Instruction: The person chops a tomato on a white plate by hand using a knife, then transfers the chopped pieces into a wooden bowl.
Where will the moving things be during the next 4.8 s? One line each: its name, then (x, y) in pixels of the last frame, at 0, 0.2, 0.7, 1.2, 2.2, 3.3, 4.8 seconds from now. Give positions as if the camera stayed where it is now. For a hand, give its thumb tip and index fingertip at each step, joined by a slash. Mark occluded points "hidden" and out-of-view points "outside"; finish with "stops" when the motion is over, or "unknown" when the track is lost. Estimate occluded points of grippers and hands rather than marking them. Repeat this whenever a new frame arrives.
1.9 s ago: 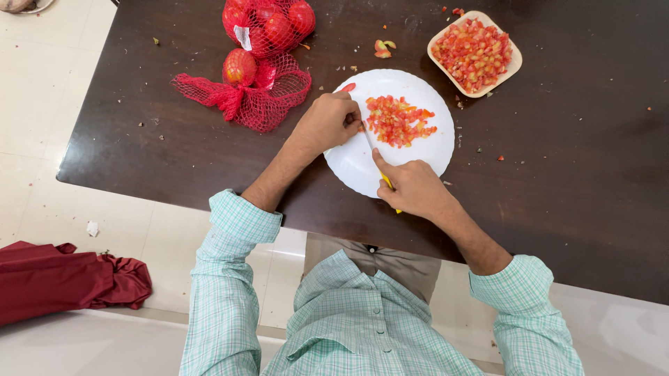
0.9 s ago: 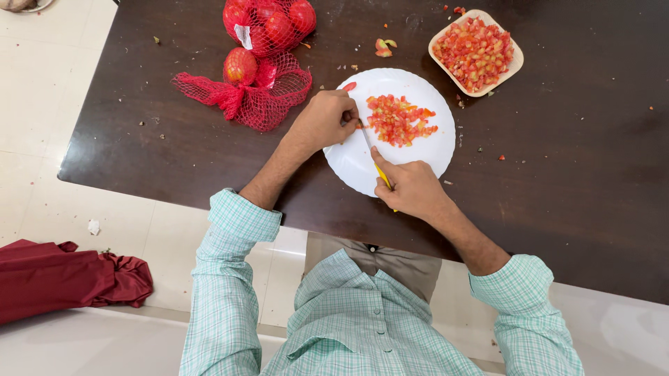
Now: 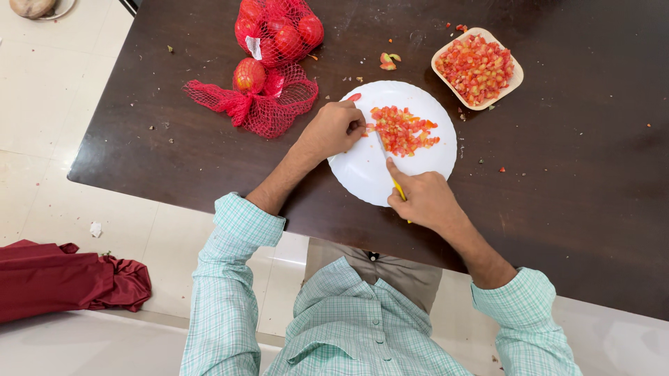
yellow-handled knife: (392, 175) (392, 173) (402, 154) (388, 170) (389, 176) (385, 167) (386, 167)
right hand: (393, 194)/(387, 164) (394, 189)/(388, 158) (398, 174)/(401, 138) (392, 186)/(386, 154) (396, 193)/(385, 163) (388, 184)/(382, 153) (389, 185)/(382, 154)

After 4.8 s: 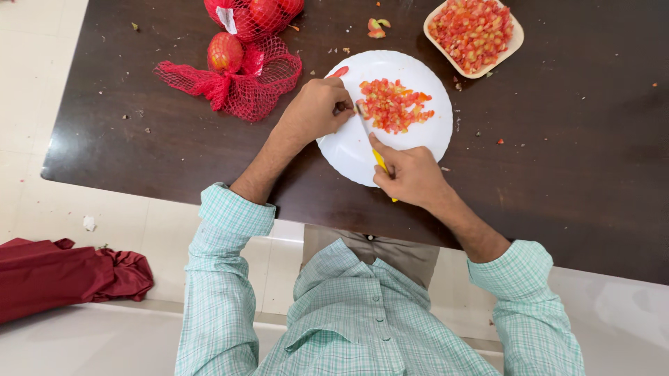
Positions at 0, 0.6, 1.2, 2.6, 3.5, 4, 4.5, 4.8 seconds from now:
yellow-handled knife: (375, 151) (373, 155) (375, 159) (374, 166) (406, 139) (403, 142) (392, 146) (383, 147)
tomato strip: hidden hidden hidden hidden (328, 87) (331, 92) (352, 107) (355, 111)
left hand: (349, 114)/(348, 107) (349, 116)/(351, 109) (345, 114)/(350, 109) (346, 110)/(351, 104) (325, 92)/(323, 82) (324, 97)/(334, 83) (349, 113)/(352, 101) (354, 117)/(356, 109)
right hand: (379, 170)/(371, 137) (375, 173)/(368, 139) (380, 179)/(371, 147) (381, 183)/(368, 152) (410, 154)/(406, 121) (407, 155)/(400, 122) (395, 165)/(389, 129) (386, 167)/(381, 131)

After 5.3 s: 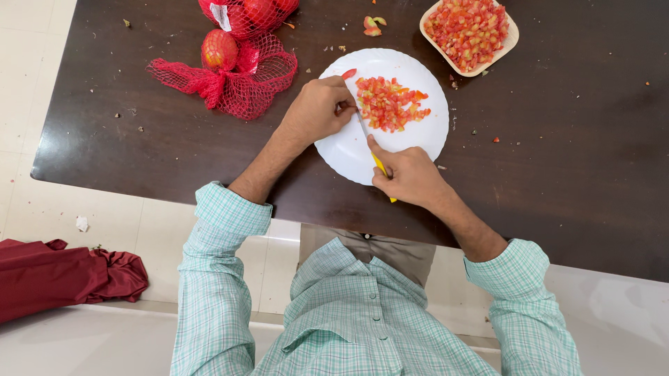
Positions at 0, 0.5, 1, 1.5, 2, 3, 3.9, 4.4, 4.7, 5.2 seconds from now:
left hand: (351, 112)/(350, 105) (344, 124)/(350, 115) (347, 121)/(351, 114) (347, 118)/(351, 106) (350, 115)/(349, 104) (351, 117)/(350, 104) (350, 116)/(349, 104) (349, 116)/(353, 94) (342, 127)/(350, 109) (344, 130)/(344, 105)

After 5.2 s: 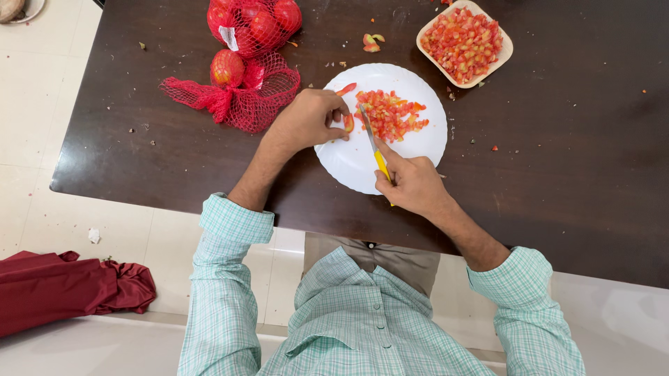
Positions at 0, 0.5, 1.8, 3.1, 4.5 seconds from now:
yellow-handled knife: (377, 155) (365, 158) (361, 156) (385, 150) (372, 169)
tomato strip: (348, 123) (348, 125) (351, 124) (361, 117) (350, 120)
left hand: (344, 140)/(343, 116) (346, 137)/(346, 118) (348, 132)/(343, 120) (365, 127)/(348, 118) (347, 125)/(348, 119)
right hand: (378, 176)/(375, 137) (367, 177)/(362, 141) (361, 174)/(357, 139) (387, 170)/(379, 136) (377, 187)/(365, 152)

